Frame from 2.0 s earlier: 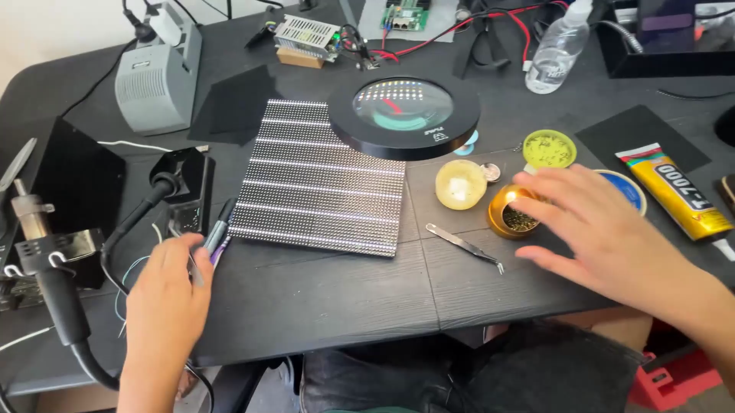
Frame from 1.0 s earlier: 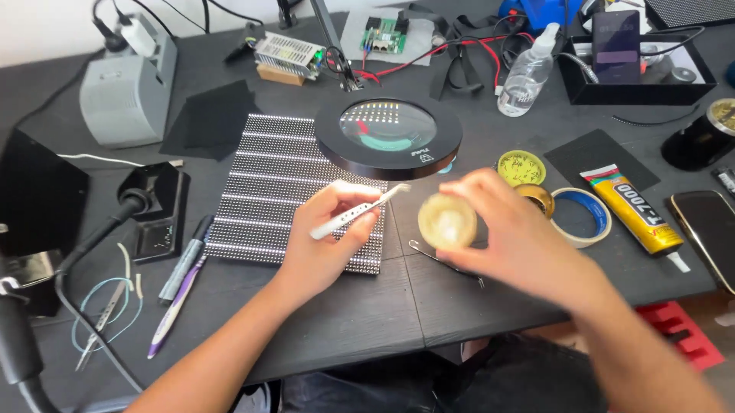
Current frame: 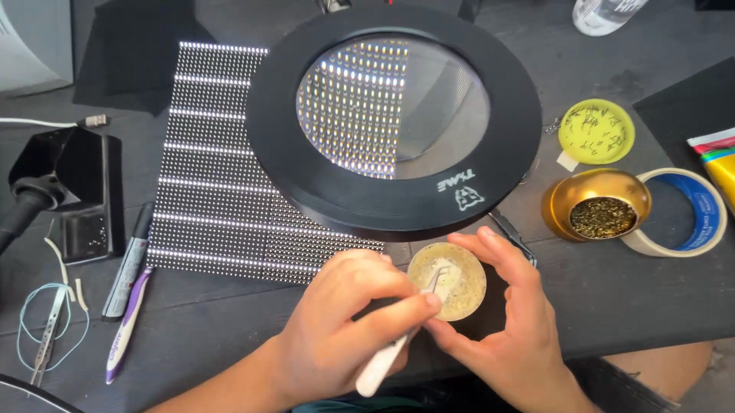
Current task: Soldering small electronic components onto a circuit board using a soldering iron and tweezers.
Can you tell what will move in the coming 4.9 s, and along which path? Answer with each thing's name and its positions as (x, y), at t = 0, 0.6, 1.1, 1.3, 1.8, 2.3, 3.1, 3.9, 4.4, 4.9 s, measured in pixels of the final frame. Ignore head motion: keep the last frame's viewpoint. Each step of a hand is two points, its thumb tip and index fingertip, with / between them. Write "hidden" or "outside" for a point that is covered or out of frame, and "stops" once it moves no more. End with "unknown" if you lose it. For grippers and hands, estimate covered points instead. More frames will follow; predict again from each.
silver curved-tip tweezers: (402, 333) (407, 311) (409, 309) (410, 309) (406, 306) (406, 308) (369, 314) (409, 319) stops
round tin of yellow flux paste: (448, 281) (440, 287) (440, 288) (440, 288) (439, 289) (441, 289) (483, 244) stops
left hand: (417, 325)/(433, 298) (416, 312)/(423, 287) (417, 309)/(428, 285) (415, 309)/(426, 284) (413, 305)/(424, 282) (415, 302)/(426, 284) (360, 343)/(373, 320) (417, 337)/(414, 340) (413, 333)/(411, 333) (412, 325)/(409, 334)
right hand: (424, 316)/(489, 233) (413, 332)/(481, 237) (413, 333)/(478, 235) (413, 332)/(479, 237) (414, 337)/(479, 238) (416, 335)/(477, 239) (461, 276)/(496, 232) (434, 318)/(437, 327) (429, 317)/(430, 304) (421, 324)/(411, 289)

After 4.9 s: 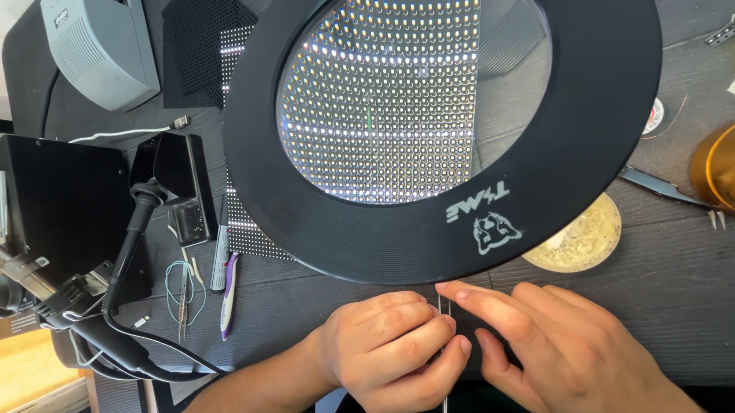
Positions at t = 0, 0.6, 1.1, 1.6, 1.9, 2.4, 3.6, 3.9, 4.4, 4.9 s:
silver curved-tip tweezers: (446, 333) (447, 337) (439, 340) (439, 330) (440, 331) (440, 329) hidden hidden (572, 284) (560, 281)
left hand: (454, 339)/(452, 347) (448, 365)/(455, 354) (444, 362)/(440, 362) (447, 338)/(441, 346) (446, 343)/(441, 347) (447, 380)/(447, 359) outside outside outside (628, 258)/(731, 226)
right hand: (475, 329)/(460, 288) (474, 331)/(454, 293) (490, 325)/(483, 286) (484, 324)/(480, 286) (486, 324)/(478, 289) (492, 322)/(488, 289) unknown

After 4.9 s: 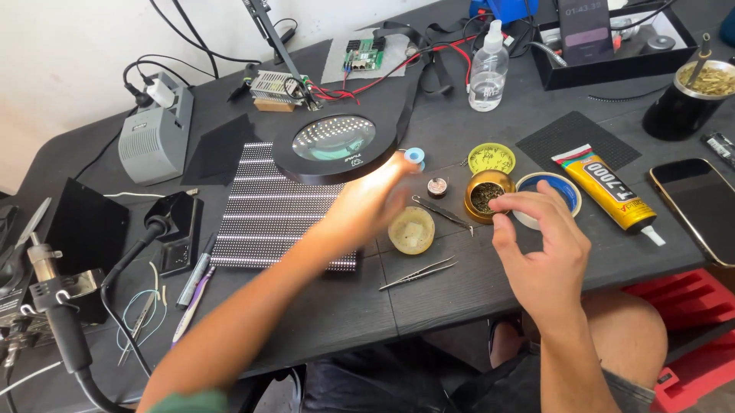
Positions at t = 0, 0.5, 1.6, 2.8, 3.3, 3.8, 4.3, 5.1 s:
small wire spool with red-and-white label: (436, 187) (439, 186) (386, 234) (359, 245) (338, 251) (312, 236) (316, 235) (319, 245)
left hand: (401, 198)/(414, 175) (427, 202)/(447, 174) (385, 243)/(391, 221) (354, 258)/(363, 230) (326, 255)/(343, 240) (305, 240)/(316, 230) (309, 244)/(312, 237) (316, 250)/(315, 244)
right hand: (502, 214)/(499, 206) (500, 211)/(507, 194) (415, 234)/(414, 229) (377, 249)/(379, 250) (355, 255)/(359, 261) (354, 263)/(356, 262) (370, 253)/(368, 255) (325, 259)/(336, 251)

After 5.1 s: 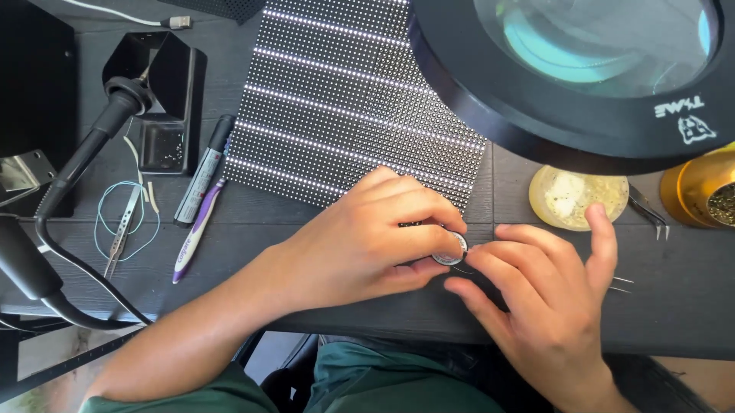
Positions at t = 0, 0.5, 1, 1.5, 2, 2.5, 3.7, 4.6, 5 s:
small wire spool with red-and-white label: (449, 248) (448, 247) (441, 219) (432, 206) (427, 206) (433, 224) (445, 239) (442, 237) hidden
left hand: (451, 268)/(453, 257) (444, 263)/(451, 256) (423, 237)/(439, 238) (402, 238)/(430, 225) (413, 230)/(424, 216) (435, 240)/(437, 230) (441, 256)/(449, 252) (435, 243)/(457, 235) (416, 241)/(452, 225)
right hand: (451, 272)/(474, 260) (470, 273)/(486, 294) (480, 266)/(498, 300) (484, 273)/(491, 305) (468, 297)/(477, 305) (445, 267)/(462, 244) (463, 257)/(464, 264) (461, 256)/(463, 267) (468, 258)/(470, 277)

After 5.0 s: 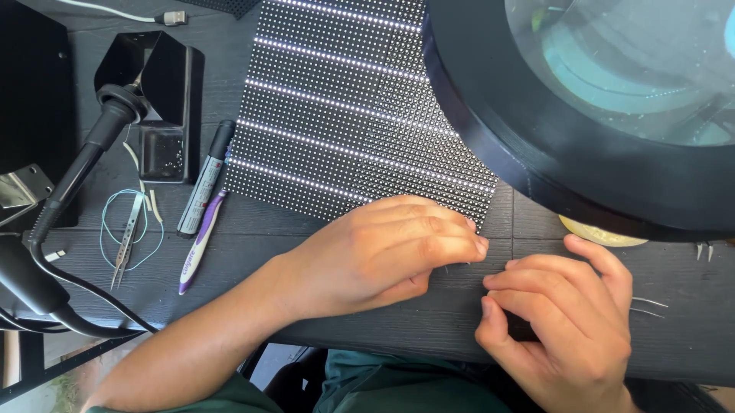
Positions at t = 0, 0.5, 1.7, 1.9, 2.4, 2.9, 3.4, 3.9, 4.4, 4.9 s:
small wire spool with red-and-white label: hidden hidden (471, 271) (477, 282) (481, 283) (464, 252) (447, 242) (443, 244) (455, 253) (457, 258)
left hand: (433, 264)/(475, 253) (411, 264)/(478, 248) (456, 298)/(440, 306) (461, 311)/(446, 314) (459, 300)/(442, 308) (437, 285)/(425, 276) (432, 262)/(422, 272) (434, 255)/(434, 269) (440, 287)/(444, 285) (452, 333)/(451, 316)
right hand: (491, 285)/(494, 305) (491, 282)/(490, 300) (473, 321)/(476, 282) (477, 330)/(480, 290) (484, 334)/(486, 294) (469, 310)/(475, 266) (460, 301)/(470, 261) (458, 289)/(470, 282) (455, 295)/(456, 264) (465, 324)/(463, 284)

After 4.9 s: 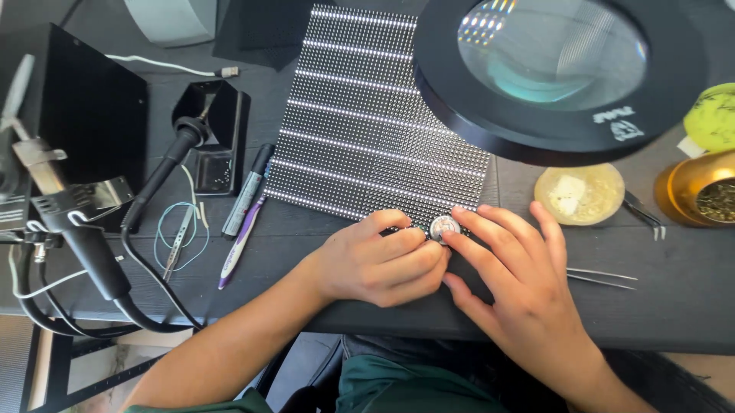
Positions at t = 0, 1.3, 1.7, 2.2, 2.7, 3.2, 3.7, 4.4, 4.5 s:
blue solder spool: hidden hidden hidden hidden (504, 398) outside (535, 367) (483, 291) (475, 289)
black soldering iron: (162, 172) (162, 172) (162, 172) (162, 172) (162, 172) (162, 172) (136, 189) (311, 277) (310, 277)
left hand: (435, 261)/(436, 257) (423, 248)/(422, 241) (406, 270)/(402, 259) (377, 298)/(370, 286) outside outside (84, 237)/(84, 222) (279, 255)/(275, 249) (285, 250)/(280, 245)
right hand: (450, 273)/(446, 236) (461, 277)/(474, 240) (659, 206)/(692, 169) (569, 137)/(605, 74) (488, 403)/(486, 357) outside (524, 364)/(521, 340) (475, 297)/(483, 276) (468, 293)/(474, 275)

